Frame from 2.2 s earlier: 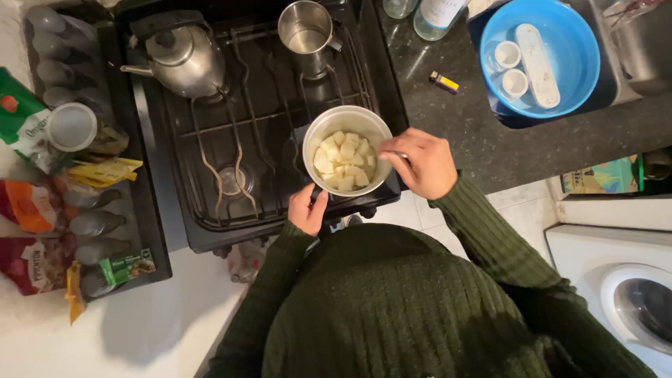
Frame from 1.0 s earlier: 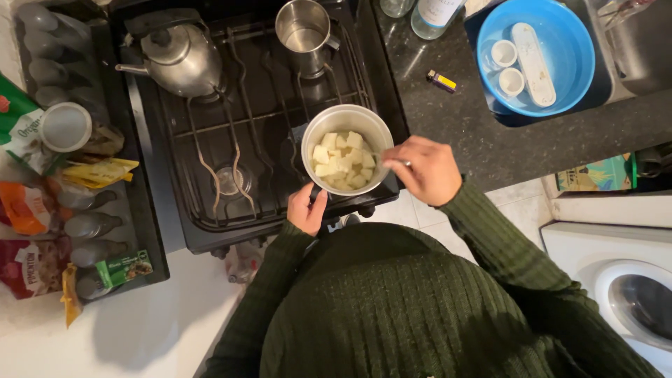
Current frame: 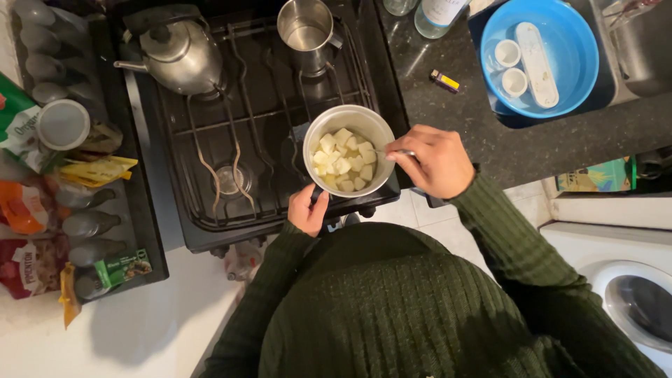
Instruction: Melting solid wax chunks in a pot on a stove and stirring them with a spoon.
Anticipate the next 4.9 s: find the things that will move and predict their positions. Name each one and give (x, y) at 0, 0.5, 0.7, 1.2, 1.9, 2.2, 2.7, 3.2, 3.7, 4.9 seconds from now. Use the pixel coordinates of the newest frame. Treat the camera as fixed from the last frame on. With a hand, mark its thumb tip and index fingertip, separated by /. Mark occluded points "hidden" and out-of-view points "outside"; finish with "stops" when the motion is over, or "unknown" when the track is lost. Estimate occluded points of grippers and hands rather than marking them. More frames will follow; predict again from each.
metal spoon: (386, 153) (379, 155) (377, 152) (377, 147) (373, 132) (358, 137) (348, 134) (358, 121) (366, 150) (371, 132)
right hand: (389, 154)/(390, 151) (382, 157)/(384, 155) (378, 155)/(380, 153) (377, 150)/(378, 147) (380, 130)/(381, 129) (359, 136)/(359, 132) (347, 131)/(350, 128) (359, 113)/(365, 113) (375, 155)/(368, 152) (368, 134)/(370, 129)

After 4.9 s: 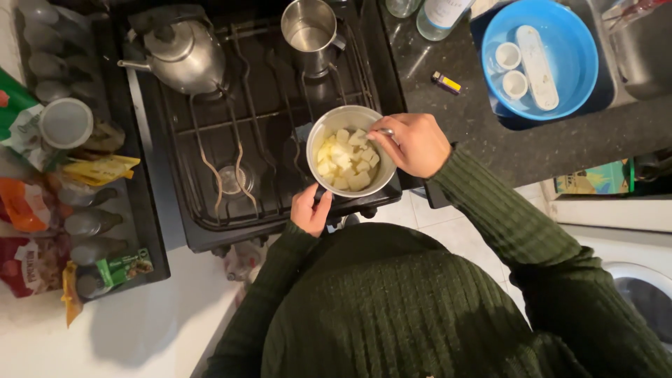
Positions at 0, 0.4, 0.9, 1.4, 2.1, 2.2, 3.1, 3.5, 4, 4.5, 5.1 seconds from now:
metal spoon: (375, 134) (368, 126) (385, 140) (377, 147) (383, 125) (386, 125) (380, 150) (384, 141) (372, 149) (369, 157) (373, 156)
right hand: (373, 135)/(374, 131) (374, 122)/(378, 122) (389, 140)/(389, 137) (378, 148)/(377, 143) (393, 106)/(392, 115) (394, 112)/(394, 118) (378, 153)/(381, 151) (392, 136)/(391, 135) (372, 148)/(371, 141) (370, 161)/(369, 157) (378, 160)/(376, 155)

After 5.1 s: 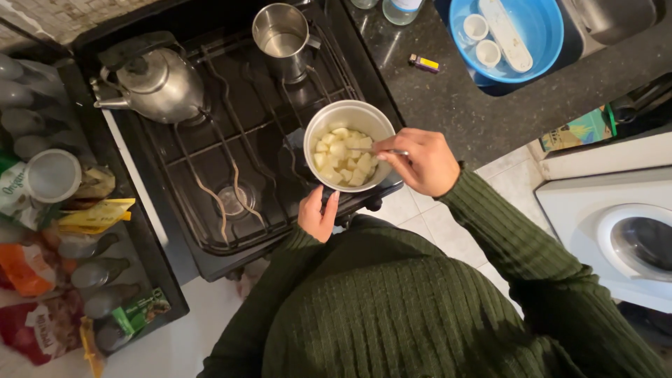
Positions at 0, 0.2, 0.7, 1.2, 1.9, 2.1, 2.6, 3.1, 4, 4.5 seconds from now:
metal spoon: (375, 151) (377, 156) (373, 146) (374, 143) (374, 136) (373, 139) (379, 136) (377, 144) (372, 140) (377, 142)
right hand: (381, 155)/(378, 150) (376, 160)/(374, 155) (377, 152)/(374, 146) (374, 145)/(372, 139) (374, 138)/(371, 134) (373, 142)/(371, 135) (383, 138)/(381, 134) (377, 144)/(378, 143) (372, 140)/(372, 136) (378, 143)/(375, 137)

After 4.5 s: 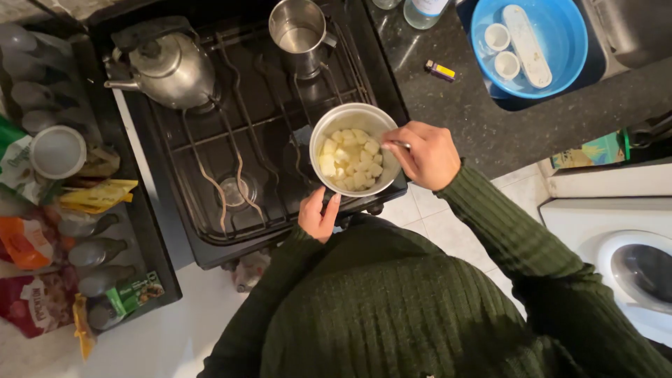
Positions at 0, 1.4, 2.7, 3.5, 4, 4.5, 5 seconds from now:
metal spoon: (386, 144) (377, 162) (354, 167) (357, 150) (347, 149) (340, 147) (348, 127)
left hand: (339, 199)/(334, 195) (336, 208)/(339, 221) (340, 208)/(340, 217) (339, 208)/(340, 214) stops
right hand: (387, 145)/(385, 139) (376, 164)/(376, 163) (359, 176)/(357, 174) (361, 153)/(358, 152) (345, 155)/(343, 151) (338, 153)/(339, 150) (352, 112)/(361, 118)

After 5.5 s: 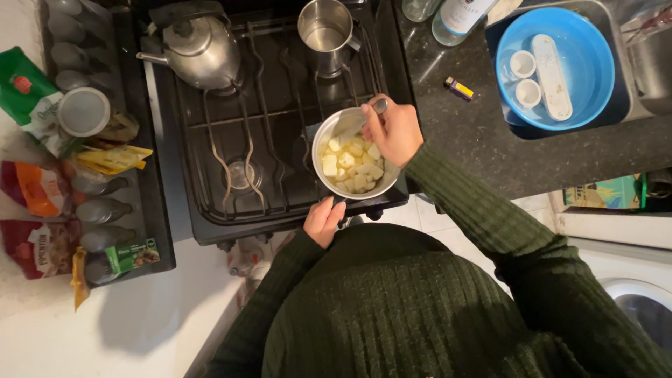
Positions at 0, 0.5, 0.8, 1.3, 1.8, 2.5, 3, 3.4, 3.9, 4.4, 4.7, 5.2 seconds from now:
metal spoon: (360, 123) (370, 133) (391, 145) (370, 157) (355, 152) (344, 141) (387, 144) (390, 157) (381, 164) (388, 149) (377, 155) (358, 149)
right hand: (366, 109)/(366, 118) (370, 130)/(371, 131) (383, 144)/(383, 140) (373, 156)/(373, 157) (355, 155)/(353, 152) (341, 141)/(340, 139) (388, 146)/(386, 144) (393, 156)/(391, 157) (379, 166)/(376, 163) (402, 158)/(400, 157) (398, 149)/(391, 149) (369, 141)/(375, 150)

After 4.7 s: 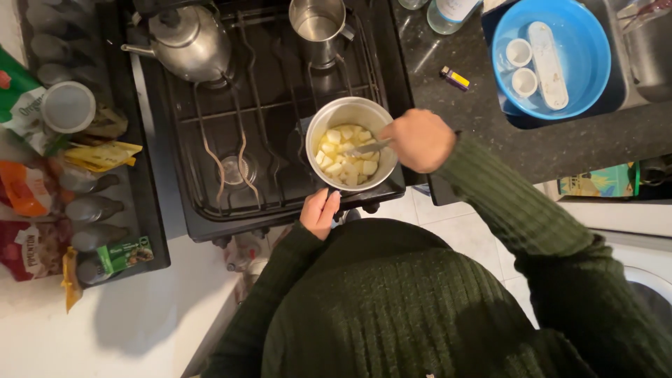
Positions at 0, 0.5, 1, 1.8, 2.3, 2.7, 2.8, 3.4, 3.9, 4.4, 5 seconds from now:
metal spoon: (372, 146) (352, 141) (364, 147) (365, 138) (370, 144) (366, 128) (365, 135) (362, 147) (383, 134) (383, 135) (375, 142)
right hand: (393, 139)/(387, 139) (363, 132)/(370, 141) (368, 145)/(378, 156) (377, 138)/(383, 148) (376, 143)/(386, 152) (382, 134)/(387, 140) (381, 138)/(386, 144) (381, 143)/(385, 153) (396, 128)/(402, 142) (407, 142)/(407, 145) (395, 150)/(398, 153)

